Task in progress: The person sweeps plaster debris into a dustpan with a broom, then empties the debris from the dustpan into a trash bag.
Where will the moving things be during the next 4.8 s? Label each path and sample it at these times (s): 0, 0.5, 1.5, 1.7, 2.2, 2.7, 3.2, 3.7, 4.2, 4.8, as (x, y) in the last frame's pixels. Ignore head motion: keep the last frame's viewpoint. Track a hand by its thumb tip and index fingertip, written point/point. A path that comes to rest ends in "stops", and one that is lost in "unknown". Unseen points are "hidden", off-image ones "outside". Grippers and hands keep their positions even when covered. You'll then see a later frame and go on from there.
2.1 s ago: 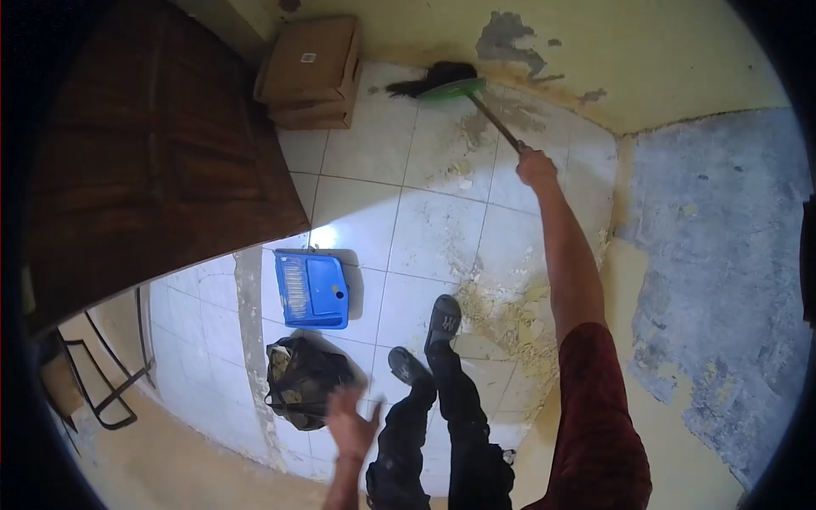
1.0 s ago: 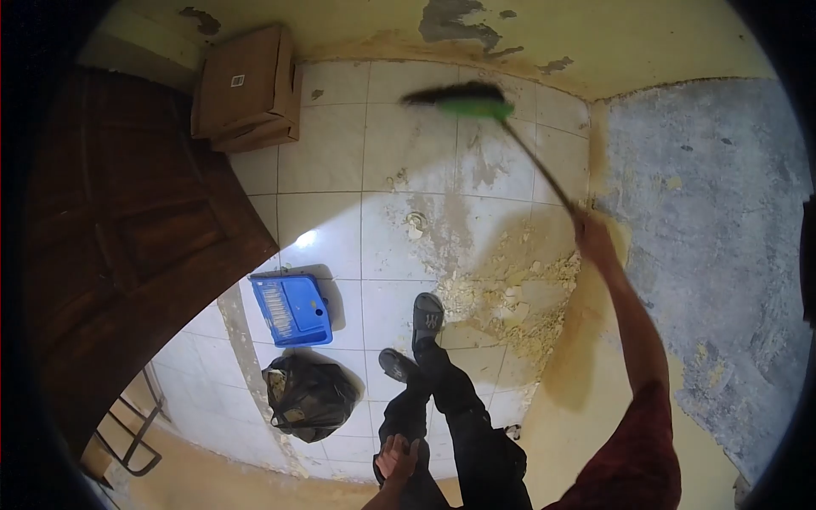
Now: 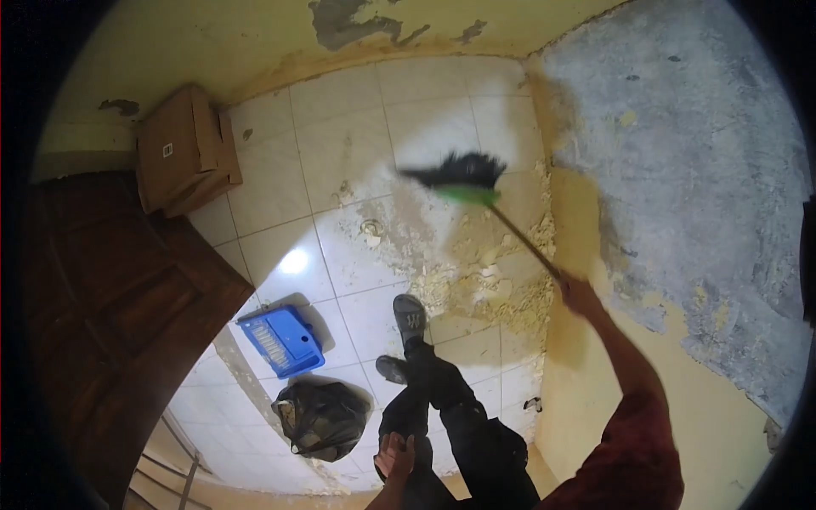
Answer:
green broom with black bristles and wooden handle: (492, 208) (532, 131) (302, 198) (403, 306) (313, 327) (462, 353) (326, 367) (243, 390) (452, 396) (570, 419)
blue plastic dustpan: (282, 340) (282, 340) (282, 340) (282, 340) (282, 340) (282, 340) (290, 358) (340, 420) (371, 472) (355, 491)
left hand: (410, 439)/(401, 444) (411, 435)/(401, 442) (409, 474)/(402, 478) (404, 478)/(396, 483) (414, 480)/(408, 485) (382, 463)/(379, 461) (317, 381)/(321, 376) (362, 445)/(361, 443) (392, 507)/(388, 501) outside
right hand: (560, 277)/(558, 262) (568, 206)/(569, 191) (384, 255)/(381, 241) (489, 369)/(483, 348) (417, 377)/(401, 360) (542, 424)/(542, 411) (437, 436)/(430, 421) (313, 398)/(295, 386) (530, 444)/(529, 431) (562, 463)/(565, 458)

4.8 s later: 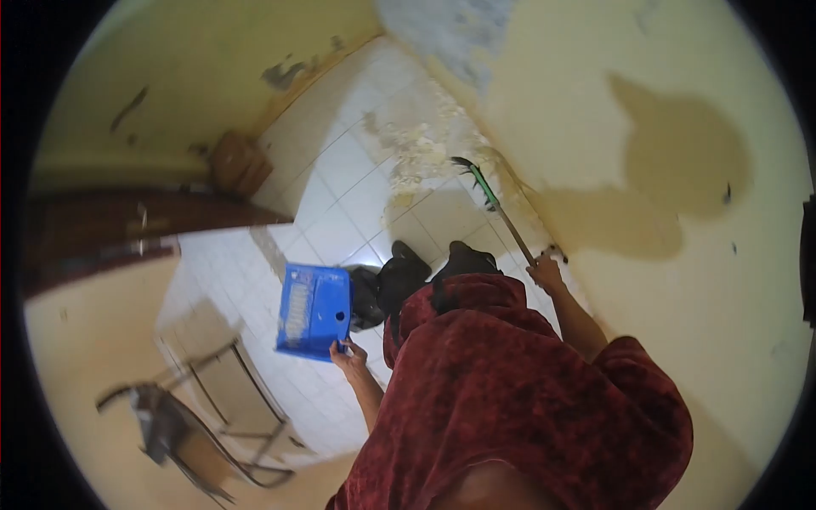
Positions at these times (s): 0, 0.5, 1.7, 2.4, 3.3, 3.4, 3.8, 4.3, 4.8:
green broom with black bristles and wooden handle: (497, 209) (561, 313) (579, 376) (580, 361) (548, 313) (547, 312) (512, 381) (477, 244) (449, 278)
blue plastic dustpan: (314, 311) (301, 310) (309, 283) (348, 348) (351, 353) (349, 352) (344, 347) (336, 347) (348, 373)
left hand: (332, 345)/(336, 341) (315, 356)/(319, 353) (313, 350)/(318, 347) (365, 410)/(365, 408) (374, 414)/(374, 413) (371, 414)/(372, 413) (364, 407)/(363, 405) (359, 396)/(358, 395) (374, 404)/(371, 403)
right hand: (527, 276)/(535, 273) (560, 349)/(562, 350) (545, 384)/(549, 385) (552, 370)/(553, 368) (522, 366)/(524, 356) (522, 382)/(525, 374) (506, 436)/(507, 435) (491, 311)/(492, 310) (473, 333)/(476, 328)

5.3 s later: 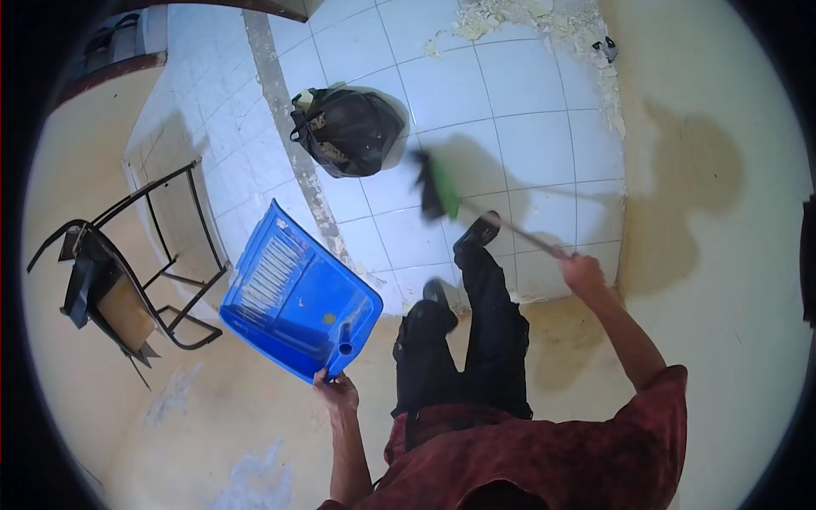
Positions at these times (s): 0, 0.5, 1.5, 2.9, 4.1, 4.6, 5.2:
green broom with black bristles and wooden handle: (464, 204) (535, 103) (558, 194) (633, 222) outside hidden (690, 103)
blue plastic dustpan: (300, 297) (300, 289) (287, 262) (413, 295) (497, 184) (500, 178) (512, 178)
left hand: (323, 367)/(322, 364) (313, 357)/(312, 357) (267, 326)/(268, 323) (401, 388)/(397, 387) (435, 297)/(443, 284) (449, 318)/(461, 301) (464, 325)/(471, 305)
right hand: (558, 255)/(562, 248) (584, 170)/(586, 163) (530, 306)/(531, 306) (630, 310)/(631, 313) (663, 37)/(661, 21) (770, 133)/(768, 116) (696, 285)/(696, 273)

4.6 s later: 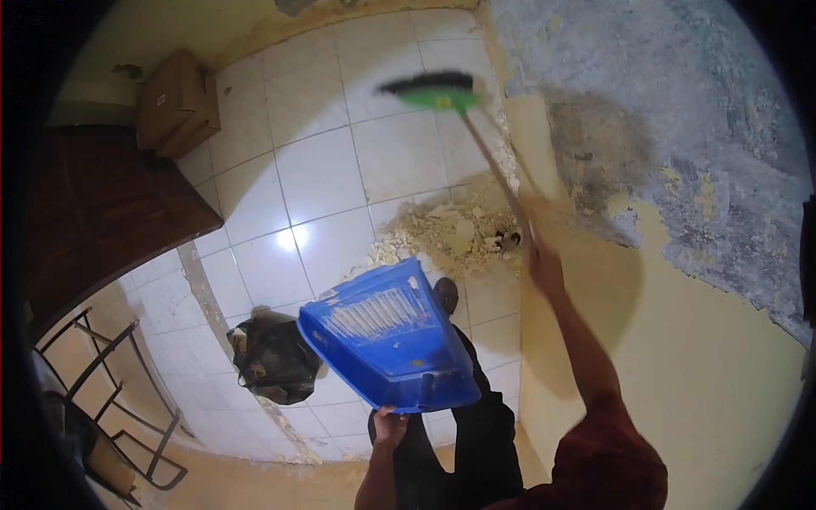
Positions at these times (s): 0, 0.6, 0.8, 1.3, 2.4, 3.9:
green broom with black bristles and wooden handle: (463, 115) (484, 241) (497, 186) (499, 268) (513, 322) (477, 222)
blue plastic dustpan: (389, 339) (394, 338) (390, 335) (389, 339) (400, 351) (409, 311)
left hand: (391, 407)/(393, 398) (399, 408)/(398, 398) (397, 404)/(395, 395) (379, 409)/(379, 400) (375, 413)/(372, 401) (393, 339)/(387, 338)
right hand: (531, 247)/(534, 230) (513, 339)/(515, 330) (525, 298)/(529, 285) (498, 369)/(504, 359) (484, 408)/(491, 398) (501, 268)/(505, 253)

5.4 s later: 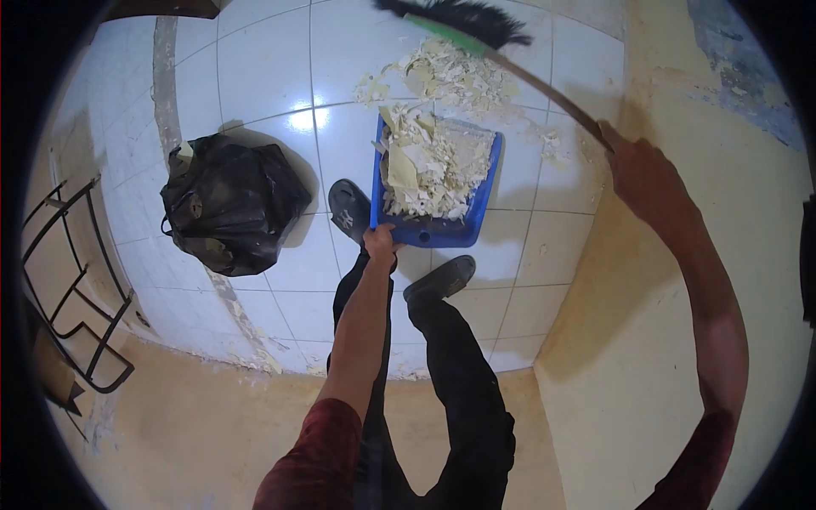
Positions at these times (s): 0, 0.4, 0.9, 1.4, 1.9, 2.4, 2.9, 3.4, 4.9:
green broom with black bristles and wooden handle: (492, 55) (468, 186) (579, 130) (513, 218) (607, 163) (573, 148) (557, 149) stops
blue plastic dustpan: (433, 182) (435, 168) (442, 164) (468, 187) (460, 184) (464, 181) (472, 205) (400, 203) (208, 212)
black plastic trash bag: (235, 205) (235, 205) (235, 205) (235, 205) (235, 205) (235, 205) (235, 205) (225, 208) (195, 243)
pile of pale plaster debris: (435, 150) (427, 168) (441, 153) (461, 190) (457, 173) (464, 168) (484, 176) (430, 177) (243, 202)
left hand: (390, 225)/(384, 225) (388, 207)/(390, 206) (392, 206)/(393, 207) (419, 220)/(413, 221) (407, 227)/(405, 224) (399, 247)/(402, 243) (417, 305)/(419, 289) (176, 257)/(177, 251) (129, 262)/(133, 235)
right hand: (620, 156)/(614, 124) (594, 304)/(594, 272) (631, 328)/(642, 298) (582, 355)/(589, 328) (579, 313)/(587, 305) (505, 271)/(520, 252) (487, 281)/(477, 267) (427, 308)/(418, 296) (231, 236)/(237, 217)

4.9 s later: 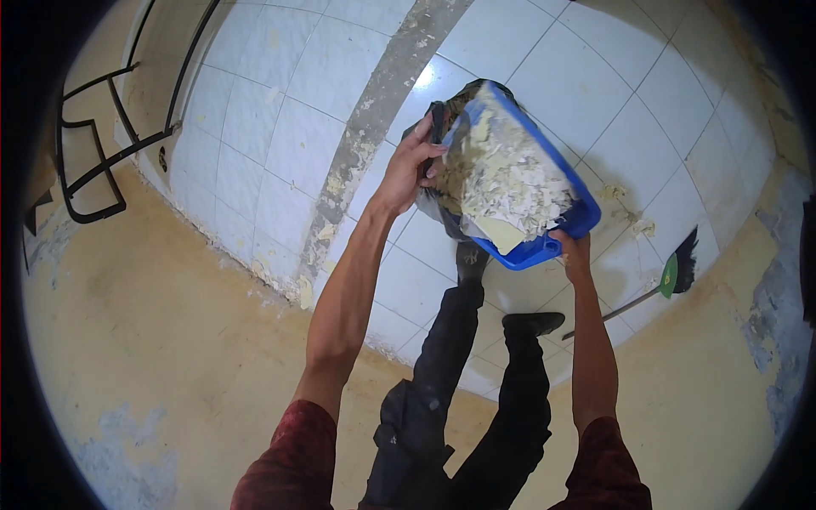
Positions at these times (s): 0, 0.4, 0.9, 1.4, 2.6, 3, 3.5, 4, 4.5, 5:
green broom with black bristles and wooden handle: (658, 289) (658, 289) (658, 289) (658, 289) (654, 293) (657, 294) (679, 336) (758, 235) (733, 314) (733, 290)
blue plastic dustpan: (516, 178) (483, 203) (451, 157) (509, 196) (596, 285) (571, 328) (564, 352) (627, 341) (658, 306) (660, 306)
black plastic trash bag: (441, 172) (468, 140) (456, 167) (451, 162) (485, 175) stops
pile of pale plaster debris: (506, 178) (474, 207) (456, 159) stops
left hand: (440, 150)/(441, 117) (428, 175)/(424, 134) (393, 156)/(397, 131) (413, 158)/(410, 123) (569, 339)/(566, 324) (543, 398)/(532, 370) (533, 416)/(533, 391) (586, 411)/(588, 389) (626, 372)/(623, 360) (633, 373)/(628, 361)
right hand: (556, 233)/(558, 220) (507, 234)/(544, 195) (438, 185)/(480, 129) (503, 245)/(575, 201) (580, 324)/(592, 328) (574, 327)/(583, 330) (601, 376)/(597, 377) (726, 290)/(730, 282) (666, 398)/(666, 391) (680, 344)/(675, 343)

